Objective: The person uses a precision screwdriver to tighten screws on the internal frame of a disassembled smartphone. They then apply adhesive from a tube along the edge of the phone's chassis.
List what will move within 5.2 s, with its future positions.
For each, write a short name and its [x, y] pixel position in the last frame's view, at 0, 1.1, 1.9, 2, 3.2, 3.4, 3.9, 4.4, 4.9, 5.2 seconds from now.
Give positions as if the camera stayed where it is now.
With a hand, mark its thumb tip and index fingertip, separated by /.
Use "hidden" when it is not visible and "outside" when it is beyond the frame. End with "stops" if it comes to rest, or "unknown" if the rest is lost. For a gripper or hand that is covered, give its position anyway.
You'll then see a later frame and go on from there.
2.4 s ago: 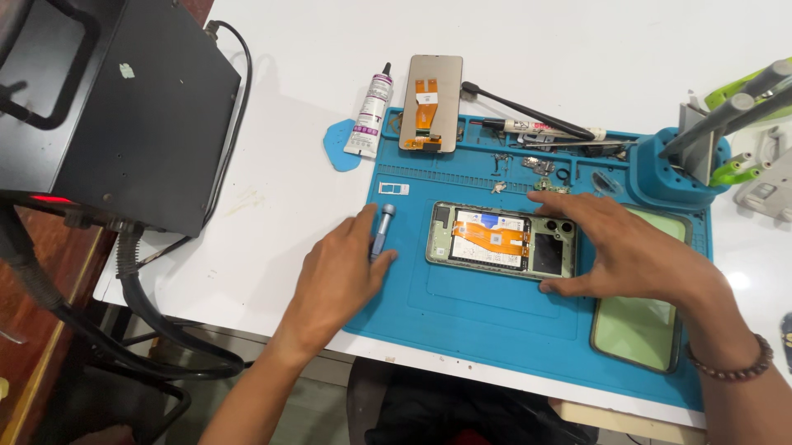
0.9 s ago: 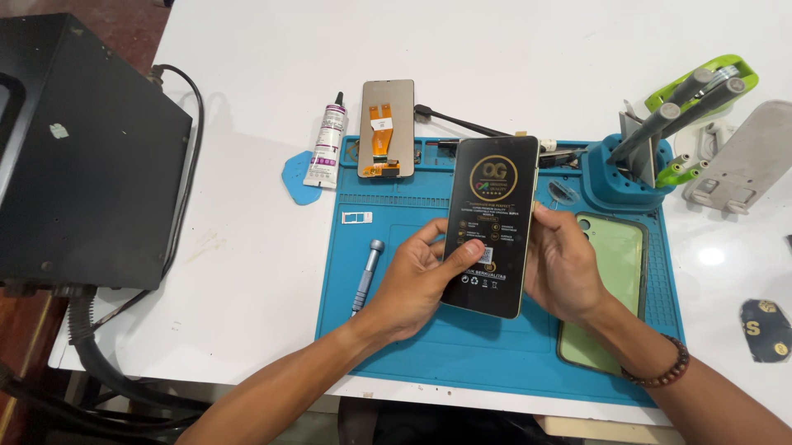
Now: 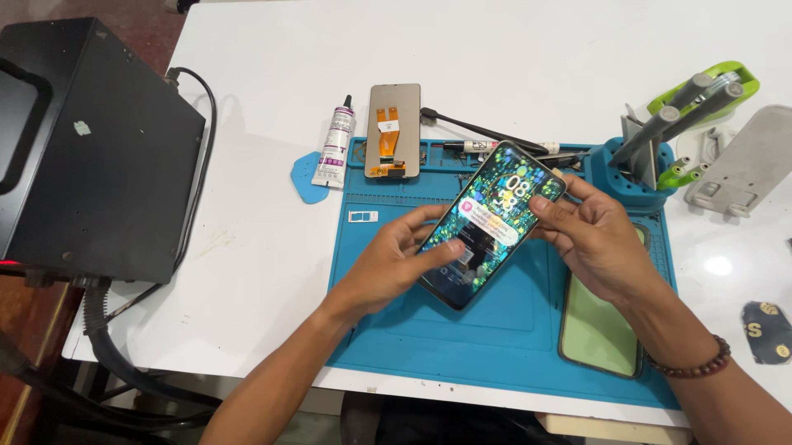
green smartphone with open back: [490, 224] [494, 238] [498, 242] [495, 245] [508, 266] [508, 267] [486, 228] [514, 237] stops
left hand: [459, 247]/[462, 212] [446, 233]/[478, 218] [475, 294]/[439, 177] [473, 299]/[445, 181] [464, 254]/[501, 244] [459, 247]/[502, 229] [433, 214]/[499, 210] [471, 257]/[476, 224] [357, 235]/[371, 224] [355, 229]/[367, 225]
right hand: [540, 203]/[529, 184] [510, 240]/[511, 181] [563, 252]/[531, 180] [554, 264]/[529, 190] [547, 231]/[544, 225] [552, 217]/[541, 216] [606, 167]/[540, 199] [564, 188]/[500, 201] [563, 188]/[493, 208] [558, 190]/[491, 208]

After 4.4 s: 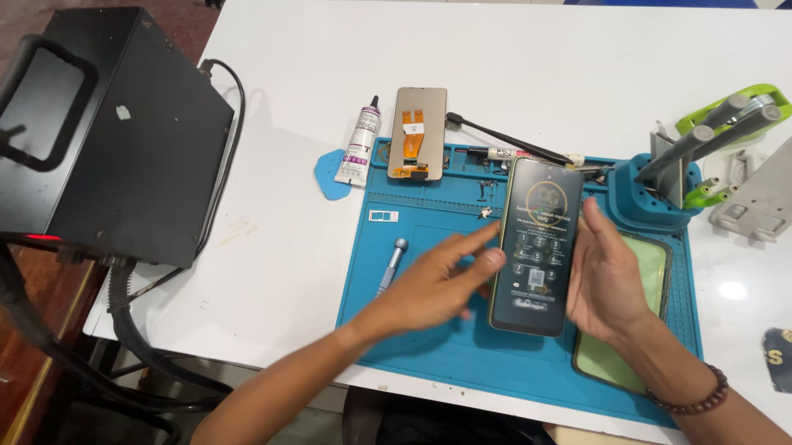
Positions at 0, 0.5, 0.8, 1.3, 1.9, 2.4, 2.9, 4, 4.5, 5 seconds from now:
green smartphone with open back: [536, 246] [538, 250] [536, 251] [534, 253] [541, 261] [538, 262] [537, 264] [544, 272] [532, 225] [500, 262]
small white SIM tray: [384, 215] [384, 215] [391, 221] [386, 218] [490, 201] [498, 210] hidden hidden hidden hidden
left hand: [492, 262]/[497, 230] [377, 231]/[392, 222] [377, 226]/[388, 222] [392, 219]/[384, 218] [492, 197]/[491, 201] [497, 210]/[490, 209] [496, 211]/[484, 195] [495, 219]/[509, 180] [505, 271]/[514, 204] [452, 282]/[507, 260]
right hand: [592, 200]/[524, 209] [591, 200]/[516, 215] [586, 202]/[514, 215] [580, 205]/[518, 210] [574, 222]/[522, 233] [564, 230]/[526, 213] [562, 229]/[528, 213] [576, 221]/[516, 230] [598, 224]/[542, 209] [551, 303]/[544, 235]

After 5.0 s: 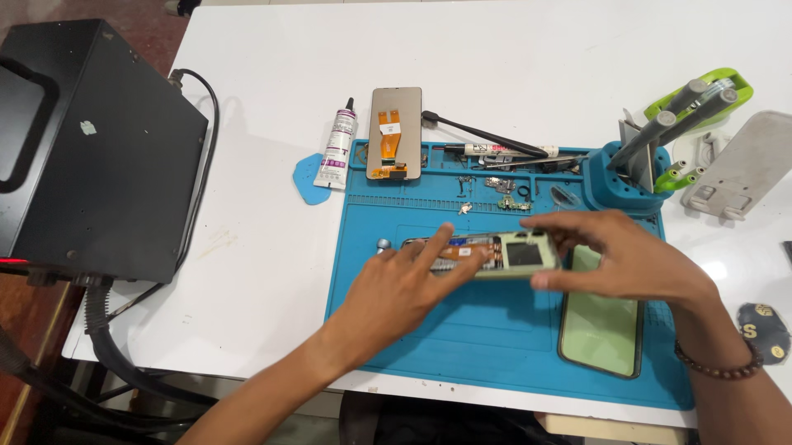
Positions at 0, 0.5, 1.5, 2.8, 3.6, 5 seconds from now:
green smartphone with open back: [480, 255] [472, 276] stops
silver-blue precision screwdriver: [382, 246] [382, 246] [360, 230] [351, 263] [372, 272] hidden
left hand: [434, 278]/[485, 252] [425, 314]/[423, 248] [359, 241]/[378, 236] [387, 234]/[384, 221] [399, 243]/[394, 245] [403, 278]/[396, 223]
right hand: [530, 291]/[522, 225] [520, 330]/[518, 248] [514, 331]/[510, 245] [518, 333]/[507, 246] [514, 335]/[504, 245] [519, 328]/[509, 248]

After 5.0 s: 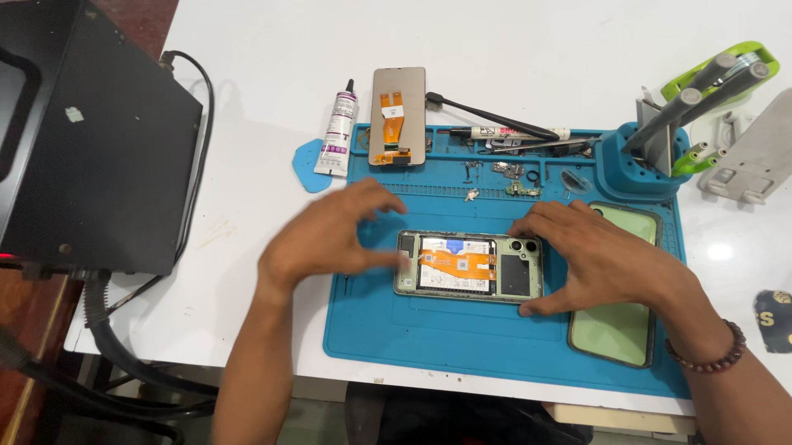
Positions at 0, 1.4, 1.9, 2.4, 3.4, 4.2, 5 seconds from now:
white and purple adhesive tube: [338, 135] [338, 135] [338, 135] [336, 121] [469, 204] [479, 203] [478, 213]
black pointed tube cap: [350, 84] [350, 84] [350, 84] [344, 82] [533, 177] [544, 175] hidden
left hand: [404, 268]/[396, 212] [435, 230]/[430, 206] [382, 174]/[373, 146] [330, 136]/[309, 124] [457, 230]/[472, 189] [470, 228]/[483, 192] [474, 237]/[480, 205]
right hand: [524, 316]/[512, 235] [500, 219]/[479, 199] [525, 180]/[537, 176] [528, 181]/[534, 182] [521, 211]/[528, 184] [569, 181]/[578, 183] [539, 194]/[527, 193]

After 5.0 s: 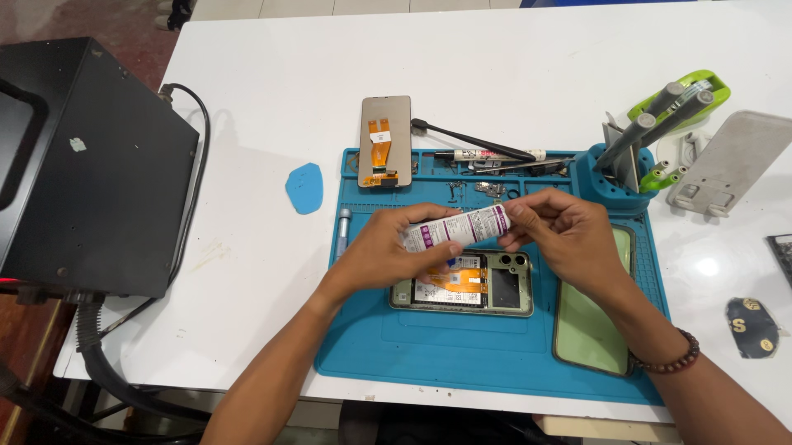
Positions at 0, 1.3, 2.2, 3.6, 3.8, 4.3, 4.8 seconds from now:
white and purple adhesive tube: [457, 229] [463, 202] [433, 214] [374, 205] [367, 202] [404, 219] [393, 209]
left hand: [454, 251]/[460, 221] [424, 202]/[435, 184] [414, 214]/[427, 201] [345, 198]/[363, 205] [339, 196]/[355, 203] [377, 209]/[396, 219] [360, 202]/[379, 209]
right hand: [515, 211]/[505, 210] [514, 211]/[504, 185] [502, 224]/[499, 256] [498, 234]/[498, 219] [505, 232]/[492, 231] [478, 252]/[480, 238] [514, 235]/[507, 241]

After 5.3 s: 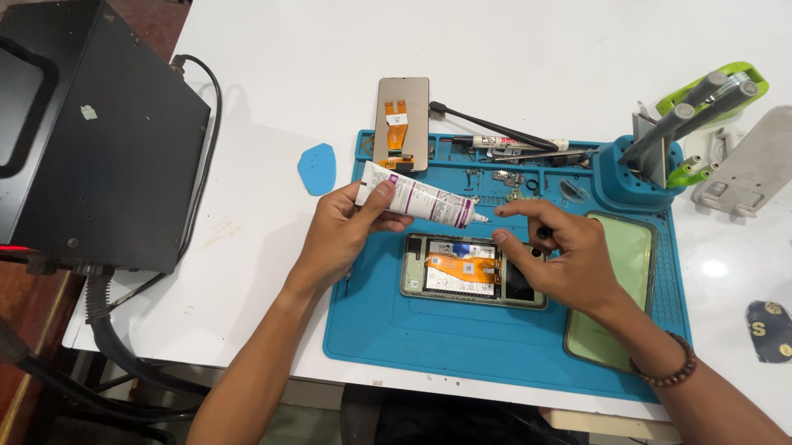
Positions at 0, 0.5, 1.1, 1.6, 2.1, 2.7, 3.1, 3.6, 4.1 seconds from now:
white and purple adhesive tube: [417, 198] [354, 193] [351, 215] [361, 216] [360, 215] [358, 217] [358, 220] stops
left hand: [387, 187]/[406, 198] [333, 188]/[340, 190] [336, 211]/[340, 207] [348, 211]/[351, 206] [346, 210]/[349, 208] [345, 211]/[348, 207] stops
right hand: [500, 237]/[501, 216] [527, 203]/[545, 236] [488, 254]/[487, 243] [496, 256]/[492, 244] stops

